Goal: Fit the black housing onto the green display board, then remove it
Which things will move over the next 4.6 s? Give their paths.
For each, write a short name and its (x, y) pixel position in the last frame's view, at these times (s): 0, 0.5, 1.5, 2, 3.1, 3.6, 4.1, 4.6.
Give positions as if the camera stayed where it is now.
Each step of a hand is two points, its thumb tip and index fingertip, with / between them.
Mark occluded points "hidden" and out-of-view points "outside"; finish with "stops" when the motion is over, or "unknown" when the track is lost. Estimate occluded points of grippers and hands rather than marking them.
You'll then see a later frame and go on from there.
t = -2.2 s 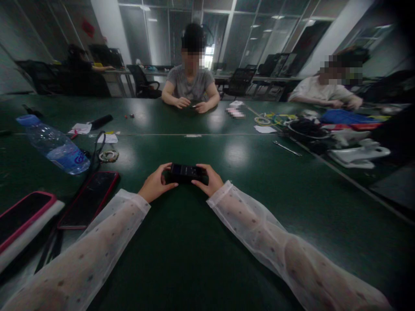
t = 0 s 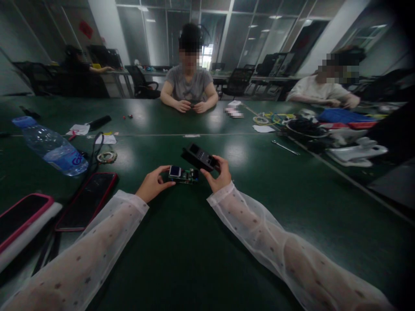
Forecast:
black plastic housing: (200, 159) (205, 164) (188, 171) (188, 170) (186, 174) stops
right hand: (203, 169)/(213, 156) (206, 172)/(215, 160) (194, 179)/(197, 162) (195, 178)/(197, 159) (193, 182)/(194, 165) (193, 183)/(196, 164) (193, 184)/(195, 167) (194, 185)/(195, 169)

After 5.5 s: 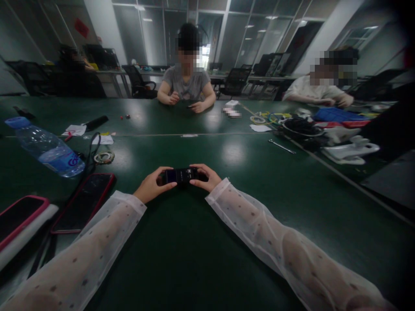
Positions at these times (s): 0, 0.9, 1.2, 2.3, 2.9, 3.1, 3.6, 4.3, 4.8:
black plastic housing: (183, 176) (183, 176) (183, 176) (185, 174) (204, 158) (204, 159) (203, 162) stops
right hand: (191, 183)/(191, 167) (191, 184)/(191, 168) (190, 183)/(191, 168) (191, 183)/(192, 166) (203, 167)/(215, 158) (203, 168)/(214, 159) stops

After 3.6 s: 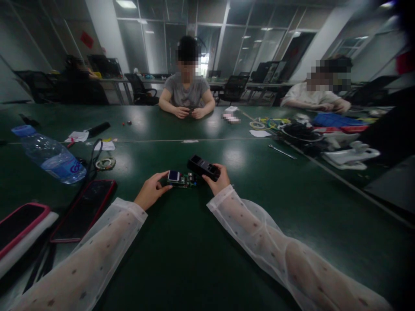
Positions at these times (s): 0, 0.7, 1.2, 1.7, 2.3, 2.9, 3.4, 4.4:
black plastic housing: (204, 168) (203, 167) (203, 167) (203, 168) (202, 169) (200, 164) (187, 174) (184, 182)
right hand: (204, 174)/(213, 164) (204, 175)/(213, 165) (203, 175)/(212, 165) (204, 176)/(212, 165) (204, 177)/(212, 165) (203, 173)/(211, 162) (193, 183)/(198, 166) (192, 191)/(193, 175)

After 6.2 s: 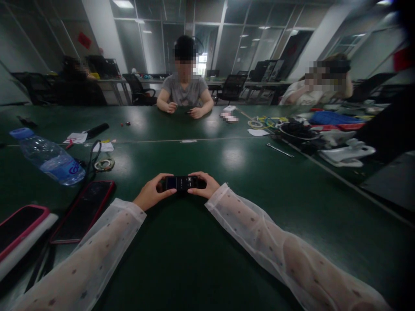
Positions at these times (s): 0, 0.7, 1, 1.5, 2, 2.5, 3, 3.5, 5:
black plastic housing: (183, 183) (183, 182) (183, 183) (183, 182) (184, 180) (199, 163) (202, 162) (197, 164) (184, 179)
right hand: (189, 193)/(191, 177) (190, 191)/(191, 175) (190, 191)/(192, 175) (190, 190)/(191, 175) (190, 189)/(193, 173) (201, 173)/(209, 163) (202, 172)/(212, 162) (199, 175)/(208, 164) (190, 187)/(192, 170)

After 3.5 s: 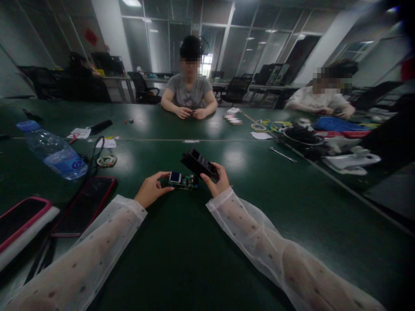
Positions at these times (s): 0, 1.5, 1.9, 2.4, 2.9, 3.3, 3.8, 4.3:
black plastic housing: (200, 165) (185, 179) (185, 180) (184, 182) stops
right hand: (201, 175)/(210, 165) (192, 187)/(194, 170) (191, 190)/(193, 173) (191, 193)/(193, 176) stops

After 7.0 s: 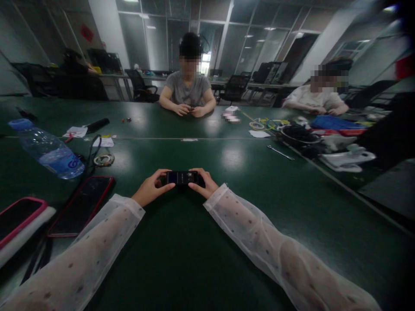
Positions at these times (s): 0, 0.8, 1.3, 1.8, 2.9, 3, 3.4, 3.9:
black plastic housing: (183, 179) (183, 180) (182, 180) (183, 178) (207, 160) (208, 159) (205, 161) (205, 161)
right hand: (190, 185)/(191, 172) (190, 189)/(191, 174) (190, 189)/(191, 173) (189, 186)/(191, 172) (210, 166)/(218, 162) (210, 166)/(219, 161) (207, 168)/(216, 161) (207, 168)/(217, 161)

